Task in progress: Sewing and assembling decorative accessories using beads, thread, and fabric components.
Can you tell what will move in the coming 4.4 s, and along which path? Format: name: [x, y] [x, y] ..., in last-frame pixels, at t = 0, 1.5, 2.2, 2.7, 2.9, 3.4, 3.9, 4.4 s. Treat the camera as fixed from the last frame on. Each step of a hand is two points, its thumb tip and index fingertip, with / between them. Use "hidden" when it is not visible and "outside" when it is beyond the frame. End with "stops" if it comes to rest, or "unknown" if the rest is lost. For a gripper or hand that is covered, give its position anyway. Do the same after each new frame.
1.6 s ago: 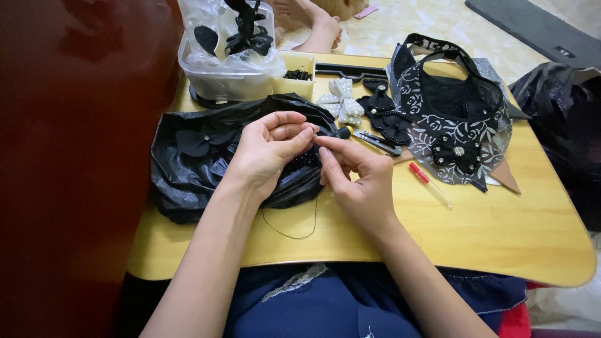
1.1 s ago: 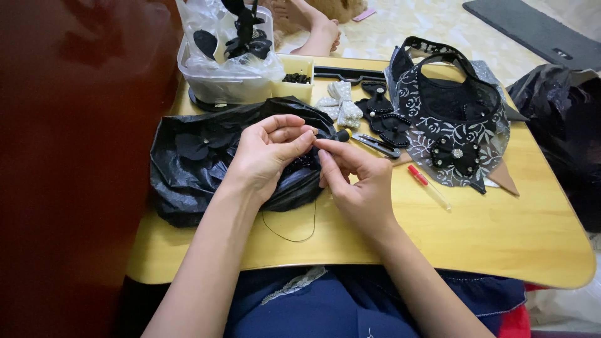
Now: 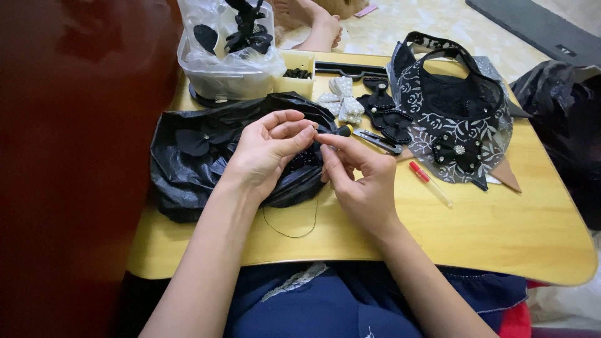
black fabric flower with rhinestone center: [205, 138] [205, 138] [205, 138] [205, 138] [205, 138] [205, 138] [221, 194] [239, 254]
left hand: [314, 131]/[300, 115] [316, 134]/[303, 116] [326, 141]/[326, 130] [328, 141]/[330, 140] [325, 140]/[329, 142] [334, 142]/[338, 143] [286, 137]/[294, 143] [283, 107]/[287, 114]
right hand: [325, 149]/[314, 137] [325, 149]/[315, 137] [325, 146]/[336, 124] [320, 124]/[322, 117] [393, 93]/[370, 102] [339, 133]/[338, 129] [491, 92]/[479, 108] [488, 101]/[478, 116]

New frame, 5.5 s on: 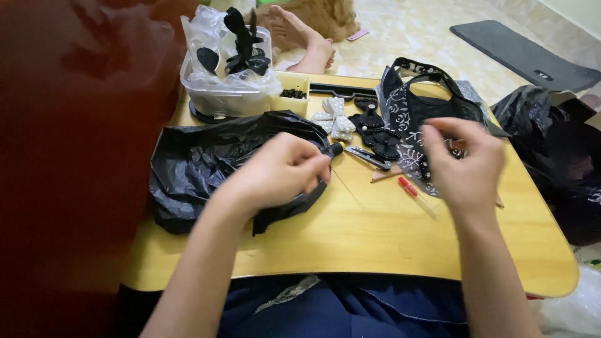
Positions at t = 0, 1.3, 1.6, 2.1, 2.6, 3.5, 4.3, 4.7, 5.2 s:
black fabric flower with rhinestone center: [270, 214] [290, 206] [296, 211] [296, 205] [323, 174] [338, 191] [338, 195] [338, 197] [341, 189]
black thread with needle and beads: [346, 188] [377, 226] [341, 219] [354, 238] [359, 241] [370, 236] [372, 240] stops
left hand: [323, 163]/[327, 183] [320, 173]/[321, 188] [323, 181]/[324, 193] [323, 172]/[326, 174] [325, 185]/[336, 169] [325, 179]/[335, 172] [330, 199]/[333, 174] [333, 202]/[336, 183] [343, 193]/[342, 181]
right hand: [425, 131]/[428, 119] [352, 167]/[353, 182] [339, 146]/[325, 162] [329, 173]/[328, 183] [338, 166]/[336, 177] [353, 164]/[349, 175] [350, 170]/[350, 180] [348, 172]/[346, 180] [362, 167]/[356, 174]

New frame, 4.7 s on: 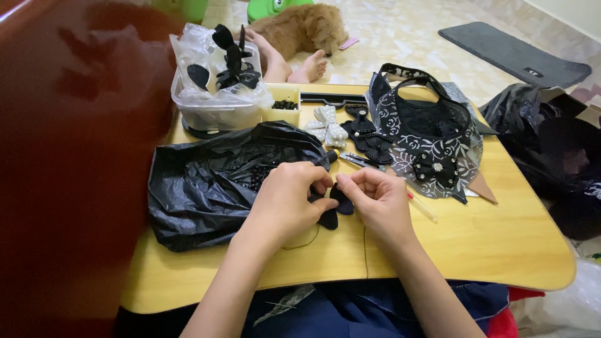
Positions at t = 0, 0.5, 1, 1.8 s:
left hand: [327, 208]/[329, 190] [335, 199]/[334, 187] [330, 185]/[339, 180] [324, 186]/[332, 180]
right hand: [340, 178]/[339, 186] [353, 173]/[347, 180] [347, 177]/[344, 180] [343, 177]/[342, 182]

